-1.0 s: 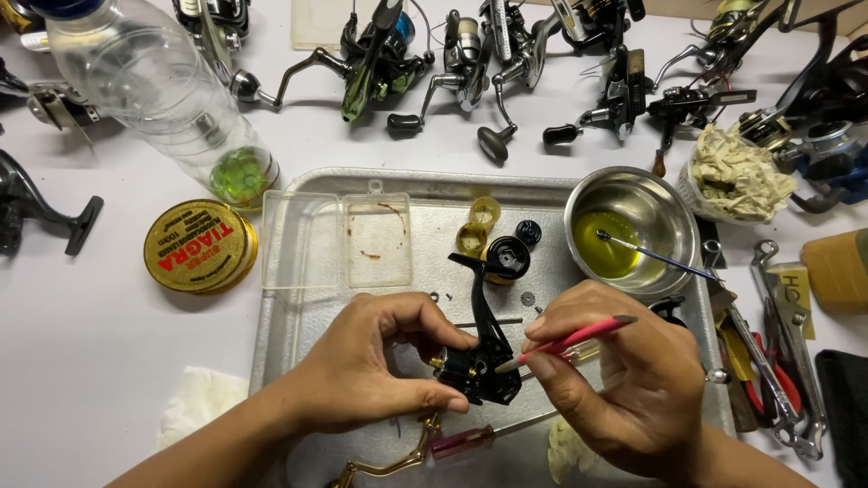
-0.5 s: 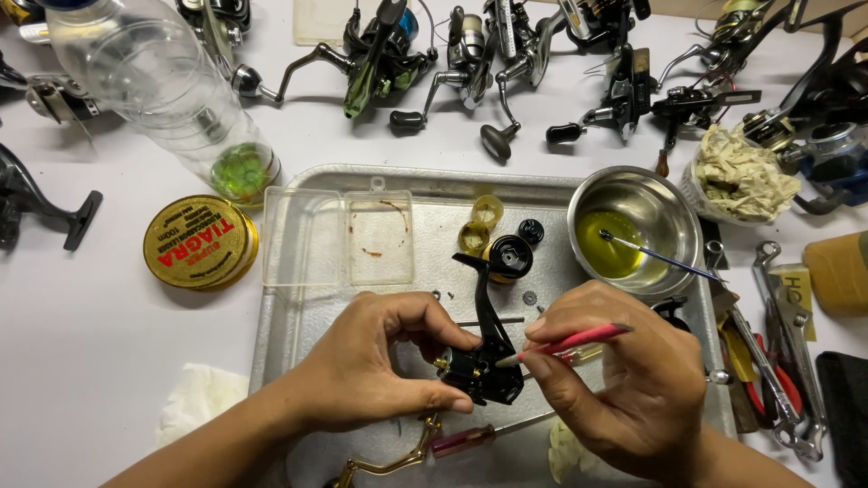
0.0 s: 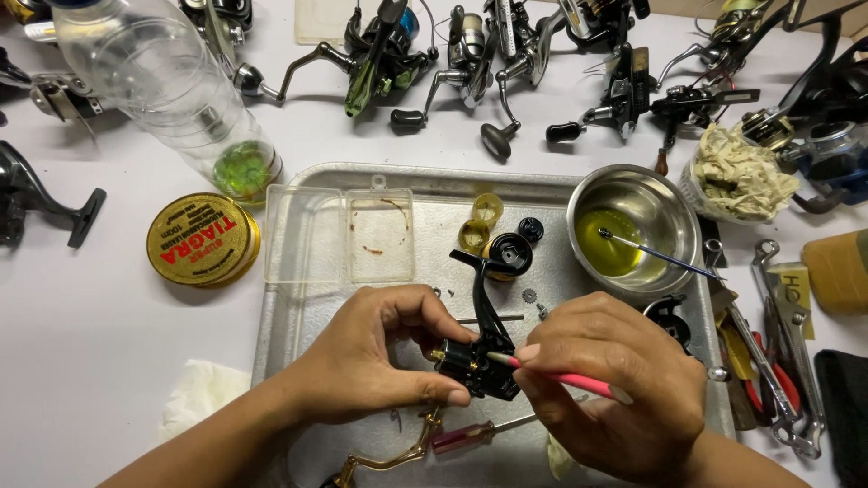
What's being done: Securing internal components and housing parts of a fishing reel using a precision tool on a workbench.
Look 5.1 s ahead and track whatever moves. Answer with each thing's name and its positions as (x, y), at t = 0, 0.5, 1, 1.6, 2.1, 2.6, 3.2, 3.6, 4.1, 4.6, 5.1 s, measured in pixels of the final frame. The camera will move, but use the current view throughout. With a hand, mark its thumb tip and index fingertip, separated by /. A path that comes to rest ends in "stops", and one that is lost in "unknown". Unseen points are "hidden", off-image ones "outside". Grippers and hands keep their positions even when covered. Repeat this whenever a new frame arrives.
pink-handled brush: (559, 375) (567, 382) (569, 381) (567, 372) (571, 368) (591, 353) (555, 207) (532, 224) (534, 219) (681, 309) (579, 337)
right hand: (518, 364)/(528, 356) (528, 370)/(532, 366) (528, 369)/(537, 365) (531, 371)/(538, 364) (533, 367)/(542, 359) (555, 356)/(563, 341) (533, 212)/(536, 206) (505, 229)/(502, 210) (509, 225)/(504, 206) (658, 303)/(654, 292) (550, 336)/(550, 329)

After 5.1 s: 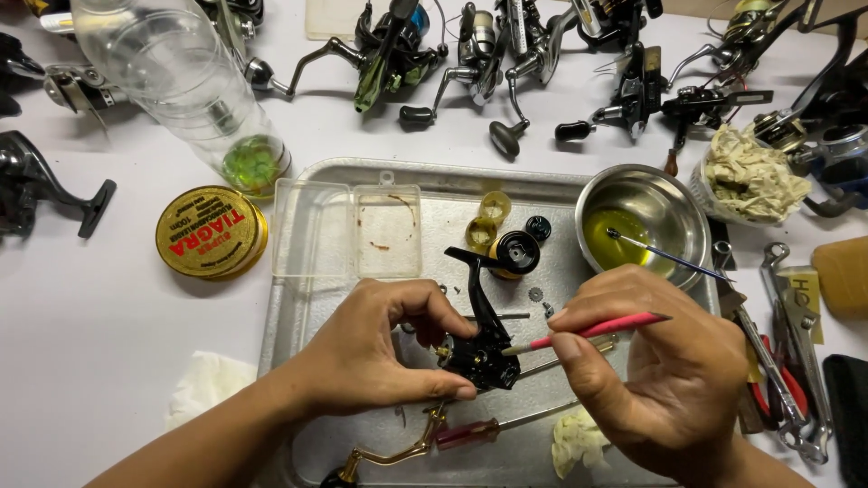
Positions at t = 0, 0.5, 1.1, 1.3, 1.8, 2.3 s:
pink-handled brush: (587, 332) (570, 331) (561, 335) (563, 337) (559, 344) (559, 358)
right hand: (558, 331)/(558, 324) (545, 328)/(549, 332) (531, 330)/(539, 334) (531, 334)/(541, 337) (523, 340)/(537, 339) (522, 353)/(534, 345)

